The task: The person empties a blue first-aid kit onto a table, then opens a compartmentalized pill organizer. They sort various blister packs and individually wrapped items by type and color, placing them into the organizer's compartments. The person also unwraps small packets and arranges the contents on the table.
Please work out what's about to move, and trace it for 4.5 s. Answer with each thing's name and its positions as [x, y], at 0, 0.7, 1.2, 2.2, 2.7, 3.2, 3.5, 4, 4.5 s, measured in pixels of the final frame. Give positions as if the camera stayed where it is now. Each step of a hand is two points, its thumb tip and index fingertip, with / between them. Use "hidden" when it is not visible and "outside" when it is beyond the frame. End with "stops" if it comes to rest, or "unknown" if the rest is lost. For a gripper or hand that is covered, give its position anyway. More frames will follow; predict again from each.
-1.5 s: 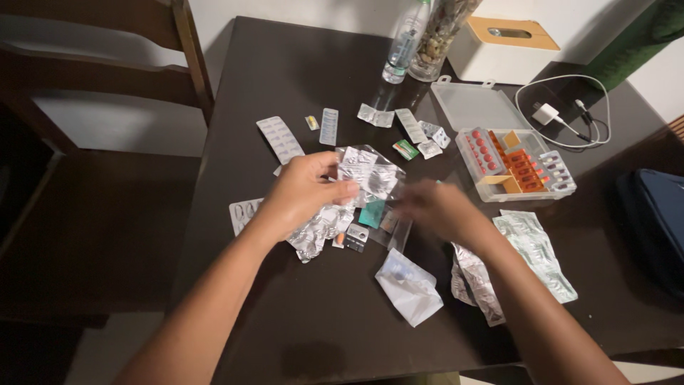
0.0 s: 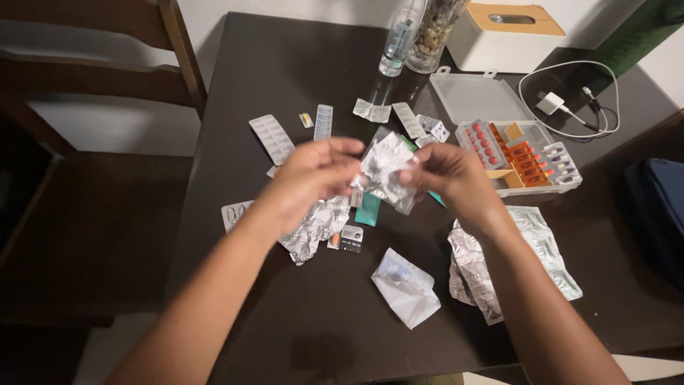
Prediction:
small clear plastic bag: [389, 171] [390, 185] [382, 190] [367, 192] [356, 194] [356, 202] [365, 206] [374, 175] [358, 175]
short silver foil pill strips: [387, 168] [389, 179] [382, 190] [367, 193] [356, 196] [356, 197] [364, 203] [366, 181] [353, 179]
left hand: [354, 165]/[362, 149] [370, 184]/[372, 163] [366, 192]/[371, 179] [365, 194]/[373, 180] [365, 188]/[367, 190] [372, 220]/[374, 206] [379, 223]/[378, 206] [367, 184]/[372, 184] [355, 181]/[349, 149]
right hand: [403, 175]/[408, 171] [397, 192]/[403, 177] [410, 178]/[405, 169] [392, 175]/[390, 165] [383, 197]/[376, 179] [376, 210]/[381, 198] [382, 189]/[385, 184] [400, 152]/[393, 155] [393, 172]/[386, 160]

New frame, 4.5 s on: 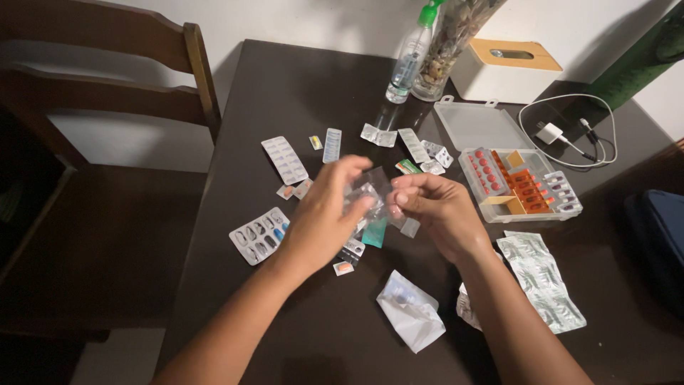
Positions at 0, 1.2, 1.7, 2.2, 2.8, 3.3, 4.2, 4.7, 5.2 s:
small clear plastic bag: [370, 195] [370, 205] [371, 236] [374, 239] [388, 241] [362, 253] [390, 231] [382, 211] [306, 105]
short silver foil pill strips: [364, 199] hidden [362, 238] [369, 241] [382, 250] [358, 256] [379, 231] [378, 216] [403, 180]
left hand: [367, 200]/[363, 170] [378, 195]/[373, 156] [378, 208]/[387, 185] [376, 203]/[384, 185] [376, 196]/[388, 203] [386, 212]/[379, 219] [369, 231]/[377, 191] [367, 205]/[373, 169] [289, 104]/[289, 90]
right hand: [403, 194]/[396, 182] [397, 202]/[397, 199] [407, 203]/[413, 190] [401, 218]/[394, 201] [407, 210]/[410, 203] [399, 222]/[402, 216] [433, 207]/[426, 210] [407, 215]/[401, 201] [432, 176]/[430, 179]

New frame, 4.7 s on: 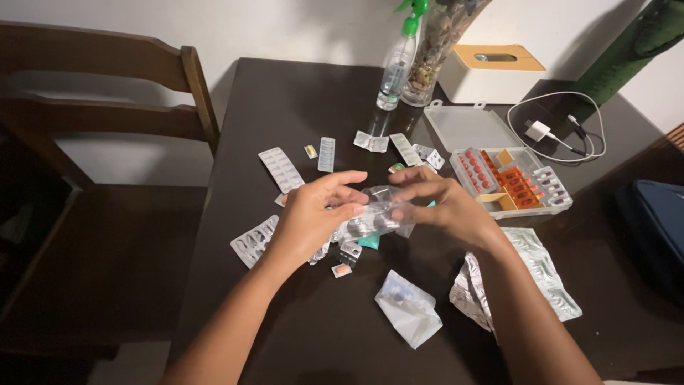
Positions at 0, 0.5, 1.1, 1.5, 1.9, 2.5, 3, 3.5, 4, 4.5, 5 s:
small clear plastic bag: [374, 214] [299, 118] [304, 134] stops
short silver foil pill strips: [371, 219] [396, 184] [387, 195] [380, 191] [372, 210] [373, 203] [365, 205] [335, 215] [301, 183] [309, 183] [301, 180]
large crumpled silver foil strip: [320, 251] [320, 251] [320, 251] [320, 251] [320, 251] [320, 251] [320, 251] [320, 251] [320, 251] [320, 251] [325, 210]
teal sachet: [369, 242] [369, 242] [369, 242] [369, 242] [369, 242] [369, 242] [369, 242] [369, 242] [369, 242] [395, 252] [400, 246]
small square white foil packet: [425, 170] [425, 170] [425, 170] [425, 170] [425, 170] [425, 170] [425, 170] [424, 178] [424, 183] stops
left hand: [359, 209]/[363, 174] [282, 118]/[282, 104] [371, 211]/[368, 170] [350, 212]/[358, 200] [359, 215]/[362, 215] [363, 200]/[353, 200] [349, 198]/[361, 200] [334, 207]/[335, 208] [290, 170]/[305, 162] [295, 172]/[308, 164] [286, 168]/[298, 157]
right hand: [399, 217]/[393, 205] [423, 179]/[421, 181] [409, 190]/[411, 184] [415, 182]/[415, 179] [401, 198]/[407, 192] [395, 191]/[404, 189] [399, 204]/[400, 195] [431, 186]/[422, 161] [418, 193]/[418, 184] [400, 254]/[382, 249] [364, 208]/[353, 193]

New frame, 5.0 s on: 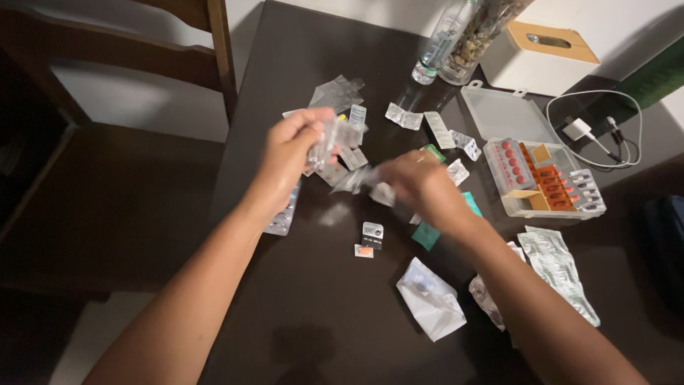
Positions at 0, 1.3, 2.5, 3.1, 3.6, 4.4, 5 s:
short silver foil pill strips: [333, 142] hidden [385, 205] stops
large crumpled silver foil strip: [356, 180] [429, 155] [434, 138] [414, 139] [411, 190] [409, 188] [404, 179]
small square pinkish foil packet: [383, 194] hidden [400, 199] stops
left hand: [318, 127]/[331, 117] [406, 187]/[412, 172] [389, 153]/[395, 163] [377, 156]/[376, 158] [394, 169]/[386, 166] [395, 158]/[388, 160] [393, 167]/[384, 155]
right hand: [393, 183]/[384, 165] [438, 178]/[432, 178] [428, 171]/[419, 180] [504, 112]/[508, 61] [403, 157]/[396, 154] [396, 147]/[393, 156] [402, 160]/[400, 164]

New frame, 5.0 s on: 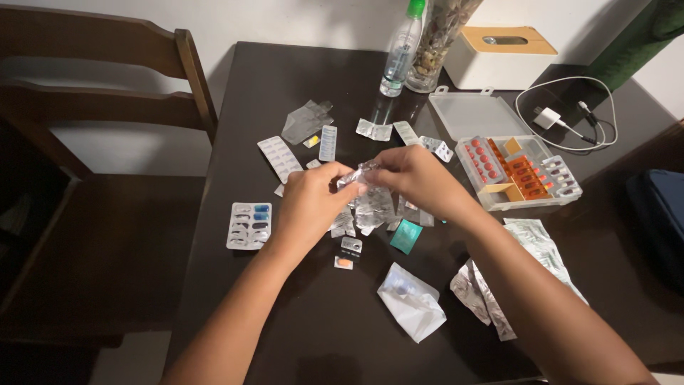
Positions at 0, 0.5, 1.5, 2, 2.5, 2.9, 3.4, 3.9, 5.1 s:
large crumpled silver foil strip: [369, 196] [382, 200] [378, 189] [374, 180] [370, 180] [311, 137] [336, 178] [340, 181] [288, 162]
torn silver foil scrap: hidden hidden hidden hidden [418, 133] [378, 172] hidden hidden [377, 178]
left hand: [362, 185]/[353, 175] [366, 173]/[361, 170] [372, 186]/[372, 189] [370, 185]/[368, 183] [352, 172]/[357, 170] [286, 145]/[288, 140] [342, 170]/[344, 170] [344, 174]/[345, 172] [284, 140]/[289, 137]
right hand: [372, 177]/[372, 180] [376, 164]/[368, 172] [386, 195]/[387, 192] [386, 188]/[390, 181] [421, 145]/[409, 141] [390, 183]/[385, 175] [352, 184]/[349, 171] [353, 185]/[357, 181] [376, 185]/[377, 170]

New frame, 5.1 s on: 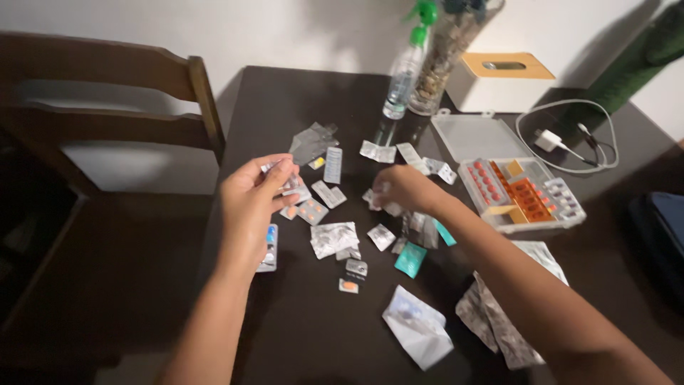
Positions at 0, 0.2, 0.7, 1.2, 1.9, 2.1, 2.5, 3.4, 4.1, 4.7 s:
short silver foil pill strips: [333, 238] [333, 238] [333, 238] [333, 240] [358, 226] [322, 229] [318, 307] [326, 321] [313, 324] [286, 286]
large crumpled silver foil strip: [291, 184] [285, 181] [303, 185] [289, 183] [338, 221] [307, 225] [305, 304] [319, 317] [310, 325] [278, 287]
torn silver foil scrap: [378, 199] [384, 194] [359, 120] stops
small square pinkish foil packet: [381, 236] [381, 236] [381, 236] [381, 236] [381, 236] [381, 236] [381, 228] [387, 244] [326, 306] hidden
left hand: [288, 162]/[293, 159] [282, 162]/[289, 157] [306, 178]/[307, 167] [291, 173]/[290, 158] [350, 223]/[353, 215] [314, 231]/[321, 205] [311, 305]/[316, 281] [320, 309]/[327, 283] [312, 292]/[332, 295] [269, 280]/[280, 264]
right hand: [378, 206]/[378, 191] [379, 189]/[381, 184] [354, 110]/[367, 111] [341, 248]/[337, 223] [361, 211]/[358, 189] [379, 224]/[373, 204] [387, 226]/[380, 215] [404, 240]/[393, 230] [330, 318]/[329, 305] [394, 294]/[393, 281]

